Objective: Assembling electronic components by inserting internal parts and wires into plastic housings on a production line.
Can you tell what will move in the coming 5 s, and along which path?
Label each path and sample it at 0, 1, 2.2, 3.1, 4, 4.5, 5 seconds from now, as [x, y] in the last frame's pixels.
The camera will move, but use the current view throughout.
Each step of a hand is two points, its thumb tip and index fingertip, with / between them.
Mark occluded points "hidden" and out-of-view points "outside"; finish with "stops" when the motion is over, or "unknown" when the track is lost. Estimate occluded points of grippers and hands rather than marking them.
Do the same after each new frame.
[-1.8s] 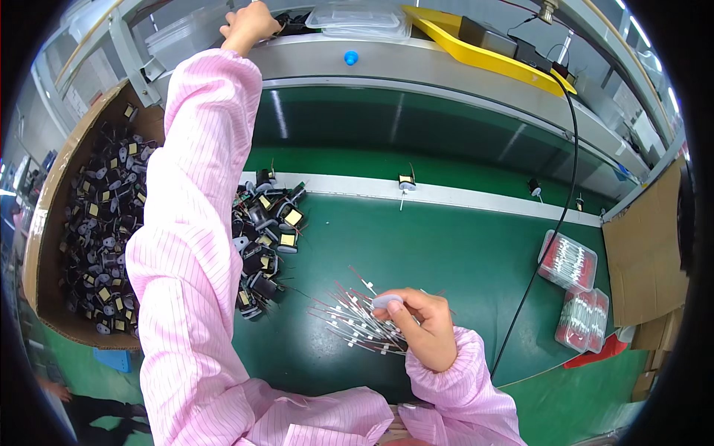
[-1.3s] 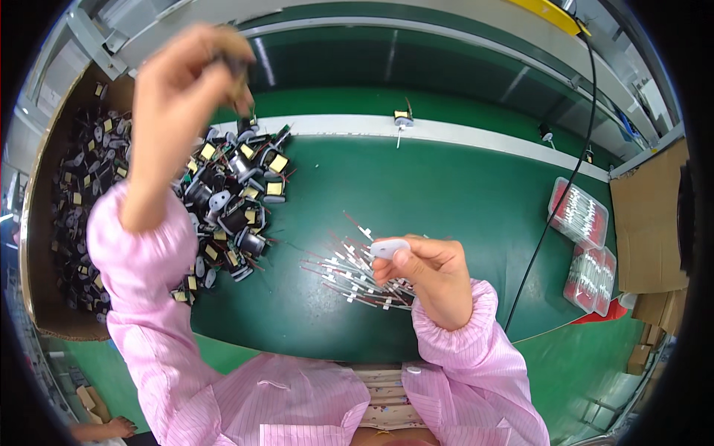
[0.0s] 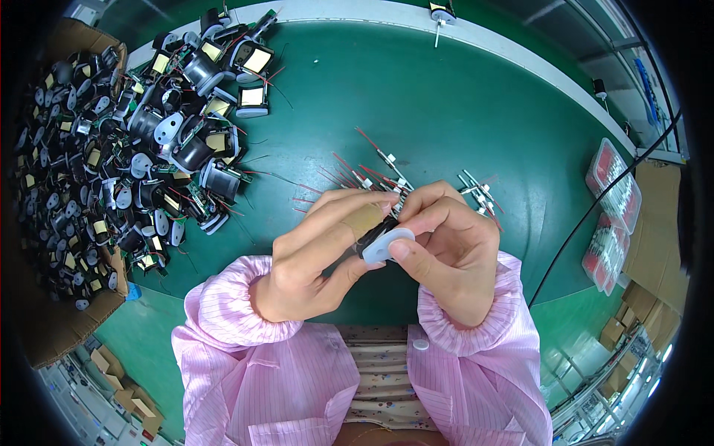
grey oval cap with holes: [388, 244] [389, 260] [378, 259] [376, 291] [378, 266] [377, 246] [371, 238]
black plastic housing: [374, 233] [371, 229] [370, 230] [365, 255] [362, 241] [363, 221] [369, 214]
left hand: [379, 251]/[385, 209] [380, 281]/[369, 218] [366, 256]/[364, 204] [371, 262]/[364, 232] [371, 262]/[358, 211] [368, 253]/[360, 194] [363, 251]/[367, 192]
right hand: [392, 249]/[398, 236] [394, 266]/[380, 225] [381, 262]/[378, 232] [379, 291]/[377, 267] [378, 272]/[376, 249] [376, 256]/[375, 225] [380, 253]/[376, 227]

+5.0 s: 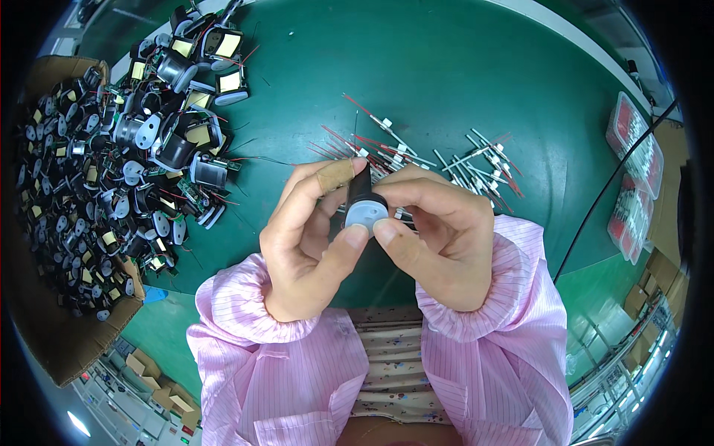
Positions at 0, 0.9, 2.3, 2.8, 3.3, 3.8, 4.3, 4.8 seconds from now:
grey oval cap with holes: [366, 216] [352, 217] [379, 214] [380, 209] [383, 232] [382, 243] [383, 243] [380, 227]
black plastic housing: [361, 190] [355, 197] [360, 200] [362, 194] [360, 202] [353, 212] [361, 214] [367, 207]
left hand: [361, 231]/[357, 165] [352, 223]/[368, 166] [362, 246]/[373, 160] [359, 231]/[353, 151] [376, 258]/[356, 151] [372, 263]/[337, 140] [381, 258]/[347, 163] [373, 240]/[361, 149]
right hand: [378, 234]/[368, 204] [366, 233]/[363, 208] [401, 216]/[379, 186] [393, 204]/[390, 162] [390, 237]/[393, 230] [379, 256]/[388, 254] [396, 250]/[391, 221] [390, 218]/[409, 182]

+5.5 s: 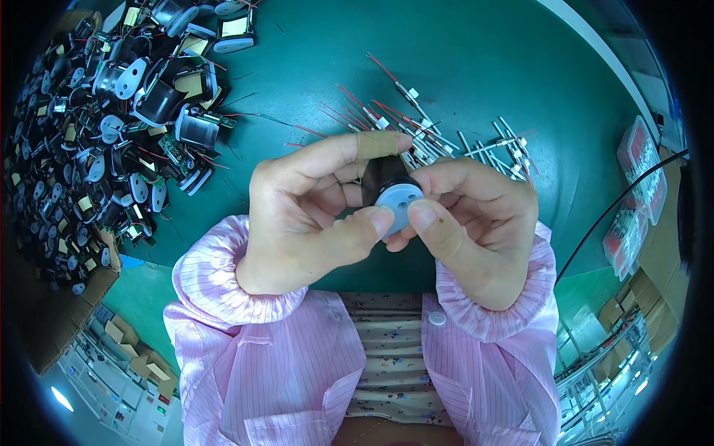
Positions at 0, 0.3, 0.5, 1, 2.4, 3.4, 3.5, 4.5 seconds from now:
grey oval cap with holes: [399, 207] [405, 215] [390, 231] [379, 269] [328, 127] [315, 208] [315, 208] [322, 199]
black plastic housing: [385, 178] [389, 187] [380, 200] [375, 234] [322, 135] [297, 202] [297, 202] [324, 228]
white rod with red wire: [412, 96] [412, 96] [412, 96] [412, 96] [413, 88] [448, 216] [451, 218] [505, 155]
left hand: [397, 215]/[394, 136] [402, 235]/[395, 137] [397, 260]/[393, 128] [387, 288]/[408, 169] [299, 142]/[340, 71] [374, 214]/[370, 212] [373, 215]/[370, 214] [353, 248]/[358, 160]
right hand: [411, 215]/[402, 191] [410, 218]/[411, 203] [409, 240]/[404, 200] [395, 294]/[389, 243] [415, 95]/[427, 87] [425, 234]/[418, 209] [423, 237]/[416, 213] [465, 181]/[455, 165]

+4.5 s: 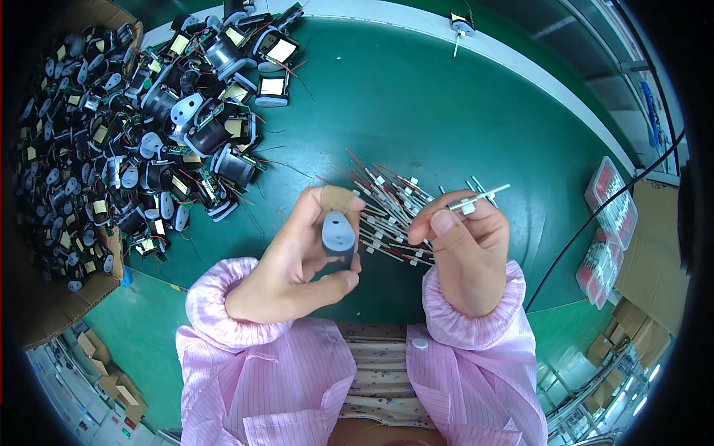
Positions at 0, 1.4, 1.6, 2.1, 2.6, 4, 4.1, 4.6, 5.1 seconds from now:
grey oval cap with holes: [338, 232] [377, 301] [375, 301] [374, 302] [373, 285] [378, 269] [382, 271] [380, 261] [393, 257]
black plastic housing: [338, 253] [378, 275] [377, 275] [374, 276] [363, 267] [354, 267] [357, 266] [356, 266] [367, 255]
white rod with red wire: [466, 203] [478, 318] [468, 320] [455, 320] [415, 289] [402, 269] [400, 269] [400, 263] [401, 257]
left hand: [357, 271]/[366, 206] [406, 302]/[377, 272] [403, 298]/[375, 276] [398, 292]/[375, 271] [388, 283]/[360, 258] [378, 293]/[386, 240] [377, 288]/[383, 239] [376, 283]/[375, 258] [385, 277]/[388, 247]
right hand: [439, 222]/[433, 211] [430, 308]/[443, 300] [422, 306]/[441, 296] [407, 300]/[432, 290] [411, 309]/[423, 271] [414, 283]/[422, 264] [411, 280]/[420, 265] [396, 276]/[402, 260] [410, 269]/[413, 255]

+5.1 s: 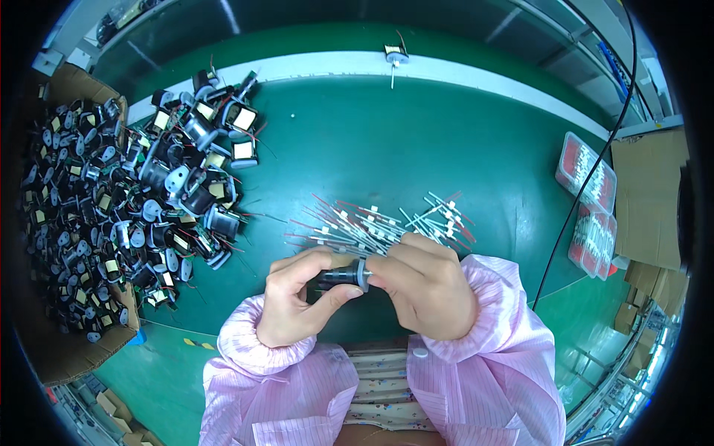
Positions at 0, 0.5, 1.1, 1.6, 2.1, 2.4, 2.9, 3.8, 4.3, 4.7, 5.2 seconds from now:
grey oval cap with holes: [363, 274] [408, 26] [447, 33] stops
black plastic housing: [338, 275] [397, 17] [443, 25] stops
white rod with red wire: [369, 273] [414, 33] [454, 42] stops
black housing with grey cap and yellow pad: [241, 118] [241, 118] [251, 113] [235, 215] [245, 214] [285, 232] [261, 213] [296, 241] [311, 252] [312, 250] [334, 278]
white rod with red wire: hidden hidden hidden hidden hidden [369, 224] [353, 242] [364, 255] [382, 256] [386, 254] [419, 264]
left hand: [358, 292]/[354, 266] [262, 274]/[257, 261] [242, 101]/[226, 97] [250, 220]/[245, 200] [263, 215]/[259, 188] [301, 242]/[312, 224] [315, 243]/[300, 213] [324, 257]/[324, 253] [342, 267]/[341, 261] [339, 267]/[344, 255] [358, 283]/[341, 242]
right hand: [377, 281]/[373, 268] [415, 29]/[413, 34] [383, 226]/[380, 216] [343, 232]/[341, 216] [362, 220]/[360, 210] [370, 238]/[359, 226] [363, 246]/[355, 234] [372, 267]/[367, 242] [354, 268]/[356, 256] [358, 266]/[359, 254] [379, 278]/[382, 265]

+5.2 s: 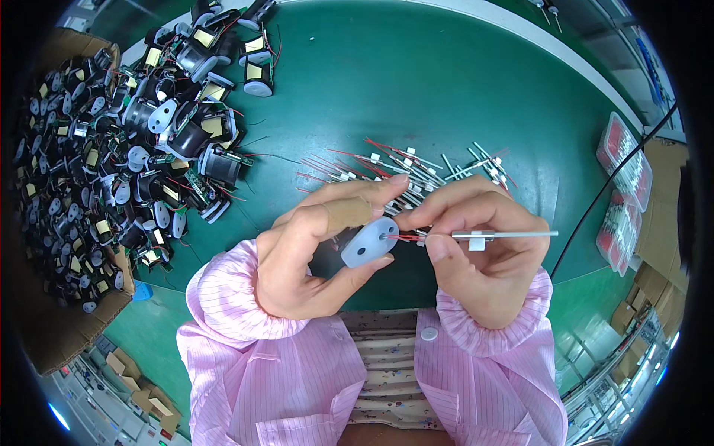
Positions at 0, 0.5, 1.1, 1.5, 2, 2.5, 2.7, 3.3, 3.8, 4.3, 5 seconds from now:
black housing with grey cap and yellow pad: [357, 243] [356, 251] [354, 240] [351, 243] [356, 245] [359, 236] [359, 237] [353, 228] [351, 218] [344, 195] [440, 87]
white rod with red wire: [476, 236] [457, 266] [449, 246] [447, 251] [422, 259] [399, 238] [401, 238] [400, 228] [389, 219] [387, 193] [477, 95]
left hand: [387, 251]/[372, 197] [388, 263]/[379, 219] [385, 245]/[374, 206] [381, 247]/[377, 208] [381, 246]/[377, 208] [372, 252]/[383, 190] [375, 252]/[380, 201] [358, 241]/[372, 203] [354, 229]/[364, 200] [348, 215]/[355, 172] [226, 166]/[202, 152]
right hand: [420, 250]/[428, 233] [417, 262]/[425, 251] [411, 243]/[420, 228] [412, 250]/[418, 235] [393, 247]/[403, 226] [396, 261]/[400, 228] [410, 250]/[411, 223] [410, 235]/[414, 230] [391, 225]/[397, 224] [395, 197]/[391, 204] [480, 89]/[475, 108]

